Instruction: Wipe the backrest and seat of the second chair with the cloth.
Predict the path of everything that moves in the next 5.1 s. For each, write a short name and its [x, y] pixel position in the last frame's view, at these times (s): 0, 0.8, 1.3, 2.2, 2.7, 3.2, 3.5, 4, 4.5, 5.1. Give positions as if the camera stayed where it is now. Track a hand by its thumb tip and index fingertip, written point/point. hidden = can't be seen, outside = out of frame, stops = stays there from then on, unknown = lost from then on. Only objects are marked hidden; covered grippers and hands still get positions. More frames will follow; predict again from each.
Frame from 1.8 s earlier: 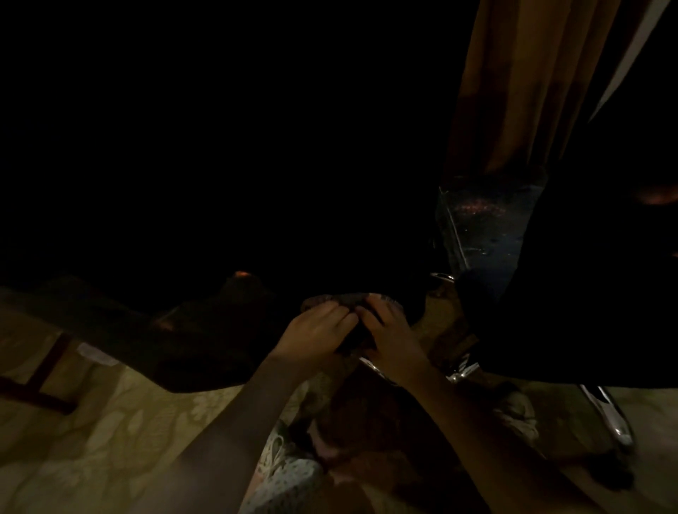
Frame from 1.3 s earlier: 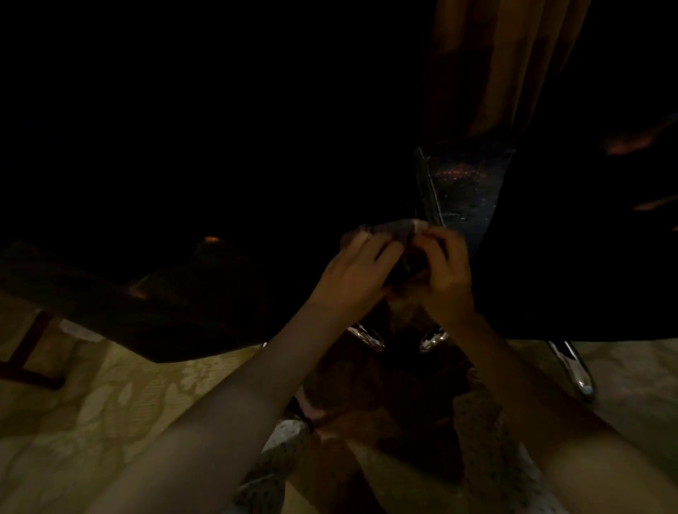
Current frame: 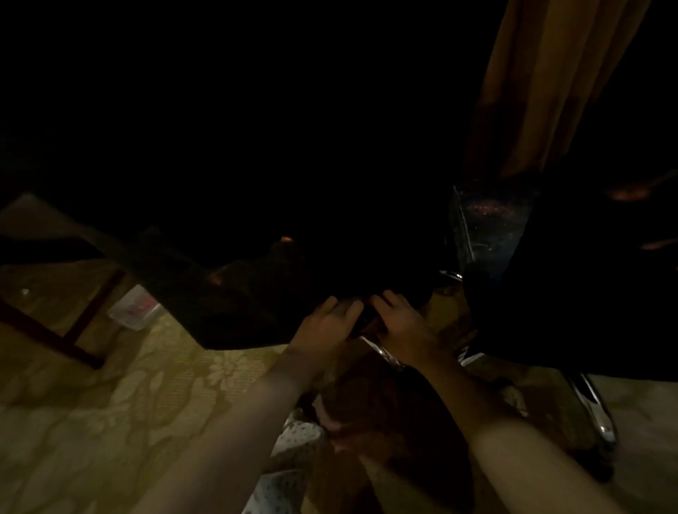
gray-brown cloth with orange and white stripes: [360, 315] [264, 216] [307, 301] [287, 320] [132, 299] outside [56, 228] [133, 289] [194, 323] [233, 341]
left hand: [360, 325]/[362, 289] [248, 280]/[249, 244] [290, 325]/[298, 311] [271, 354]/[273, 320] [114, 342]/[101, 309] outside [76, 257]/[38, 250] [138, 306]/[124, 303] [199, 342]/[180, 330] [238, 352]/[217, 344]
right hand: [374, 326]/[367, 296] [283, 231]/[255, 210] [325, 311]/[306, 294] [306, 334]/[280, 302] [190, 322]/[147, 290] outside [35, 238]/[57, 234] [117, 295]/[128, 288] [187, 324]/[194, 323] [253, 340]/[245, 333]

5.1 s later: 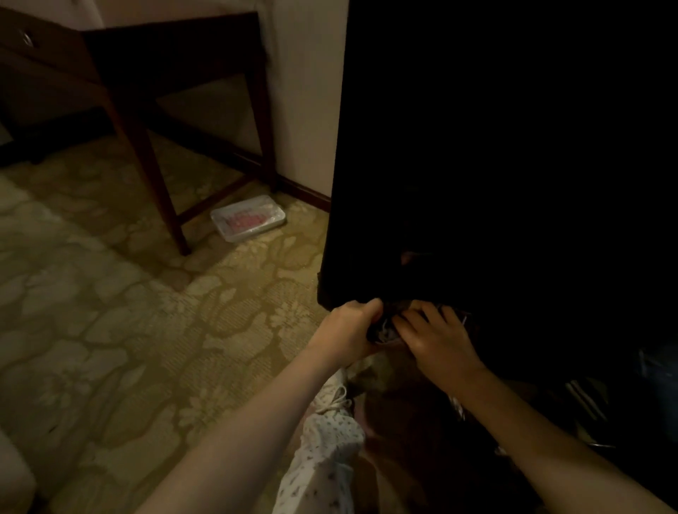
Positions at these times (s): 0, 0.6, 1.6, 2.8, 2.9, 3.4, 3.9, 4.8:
gray-brown cloth with orange and white stripes: [392, 323] [417, 165] [401, 298] [317, 242] [318, 247] [362, 306] [416, 381] [493, 377]
left hand: [393, 337]/[373, 316] [380, 199]/[379, 173] [383, 314]/[383, 304] [303, 271]/[291, 247] [313, 268]/[294, 244] [350, 321]/[332, 302] [403, 385]/[397, 373] [467, 383]/[476, 376]
right hand: [416, 336]/[403, 321] [424, 179]/[416, 158] [412, 309]/[399, 294] [323, 252]/[327, 257] [334, 253]/[340, 258] [366, 312]/[365, 313] [436, 392]/[423, 382] [503, 394]/[494, 372]

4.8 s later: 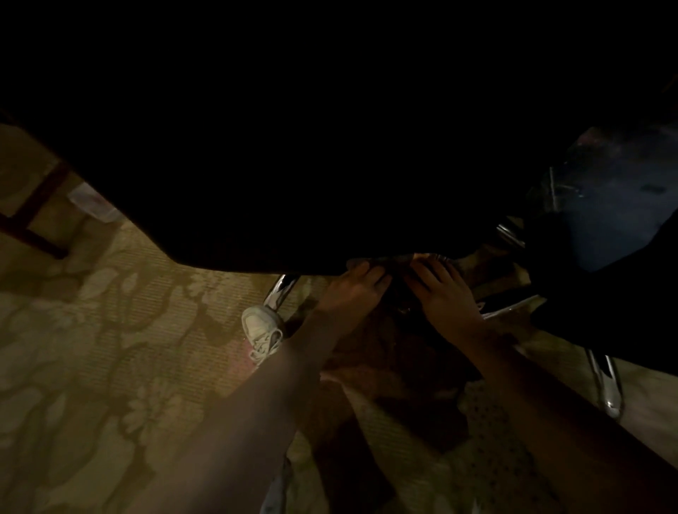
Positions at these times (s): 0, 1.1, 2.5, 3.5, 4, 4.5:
gray-brown cloth with orange and white stripes: [398, 276] [476, 287] hidden hidden hidden hidden
left hand: [370, 294]/[381, 282] [435, 280]/[477, 228] unknown
right hand: [413, 289]/[402, 269] [510, 313]/[480, 251] unknown

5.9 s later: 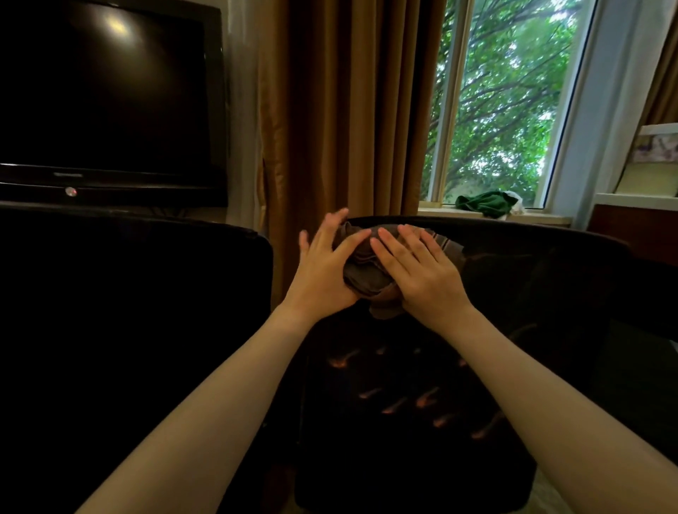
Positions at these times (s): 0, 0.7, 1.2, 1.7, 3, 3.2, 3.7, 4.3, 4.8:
gray-brown cloth with orange and white stripes: [383, 267] [379, 297] [352, 252] [361, 316] [381, 332] [412, 275] [421, 304] [407, 367] [413, 397]
left hand: [371, 283]/[369, 228] [376, 310]/[370, 265] [333, 273]/[316, 230] [349, 325]/[341, 289] [360, 352]/[360, 312] [379, 294]/[385, 252] [380, 335]/[402, 290] [371, 398]/[396, 352] [393, 408]/[407, 370]
right hand: [382, 264]/[377, 232] [386, 297]/[378, 271] [346, 254]/[335, 235] [356, 322]/[357, 294] [387, 325]/[374, 315] [416, 269]/[402, 255] [435, 306]/[420, 280] [421, 378]/[408, 346] [443, 447]/[415, 396]

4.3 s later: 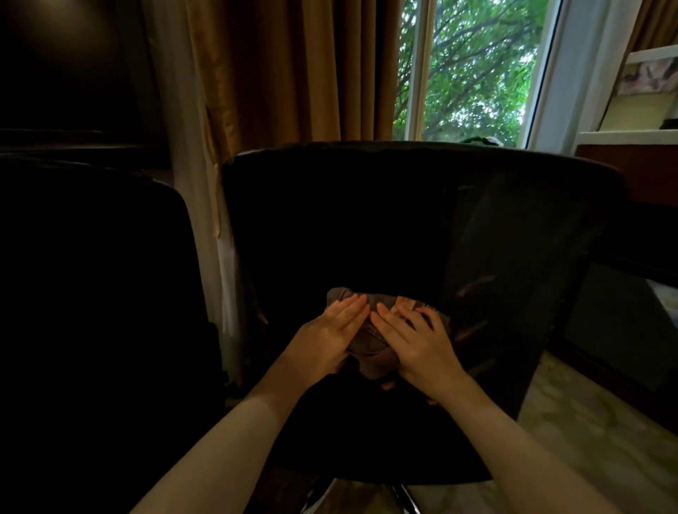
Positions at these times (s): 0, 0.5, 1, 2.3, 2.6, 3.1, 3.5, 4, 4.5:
gray-brown cloth with orange and white stripes: [376, 331] [385, 362] [512, 222] [417, 344] [432, 342] [547, 265] [548, 213] [467, 324] [512, 345]
left hand: [338, 367]/[363, 315] [362, 376]/[377, 333] [467, 230]/[478, 202] [375, 386]/[405, 352] [394, 370]/[417, 331] [498, 266]/[523, 240] [502, 236]/[501, 238] [438, 333]/[463, 311] [505, 303]/[521, 281]
right hand: [392, 341]/[375, 307] [419, 413]/[386, 361] [517, 224]/[521, 184] [449, 384]/[419, 334] [461, 347]/[421, 306] [570, 276]/[546, 245] [567, 246]/[551, 200] [491, 346]/[474, 310] [506, 336]/[512, 286]

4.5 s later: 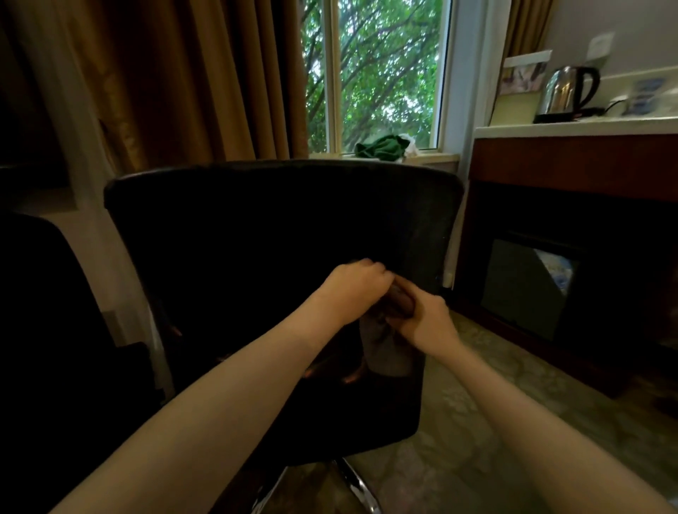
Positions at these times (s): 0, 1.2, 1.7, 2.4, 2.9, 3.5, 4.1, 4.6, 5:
gray-brown cloth with orange and white stripes: [390, 318] [393, 211] [373, 281] [414, 221] [403, 258] [404, 232] [377, 260] [376, 268] [377, 277]
left hand: [380, 284]/[393, 265] [338, 207]/[351, 164] [346, 202]/[353, 140] [347, 213]/[348, 152] [334, 205]/[344, 152] [330, 217]/[336, 154] [312, 205]/[331, 156] [319, 230]/[328, 166] [342, 309]/[346, 251]
right hand: [386, 311]/[388, 270] [377, 243]/[375, 216] [372, 298]/[361, 268] [441, 221]/[434, 185] [416, 279]/[414, 240] [424, 234]/[421, 199] [374, 271]/[378, 246] [377, 275]/[373, 252] [369, 284]/[366, 264]

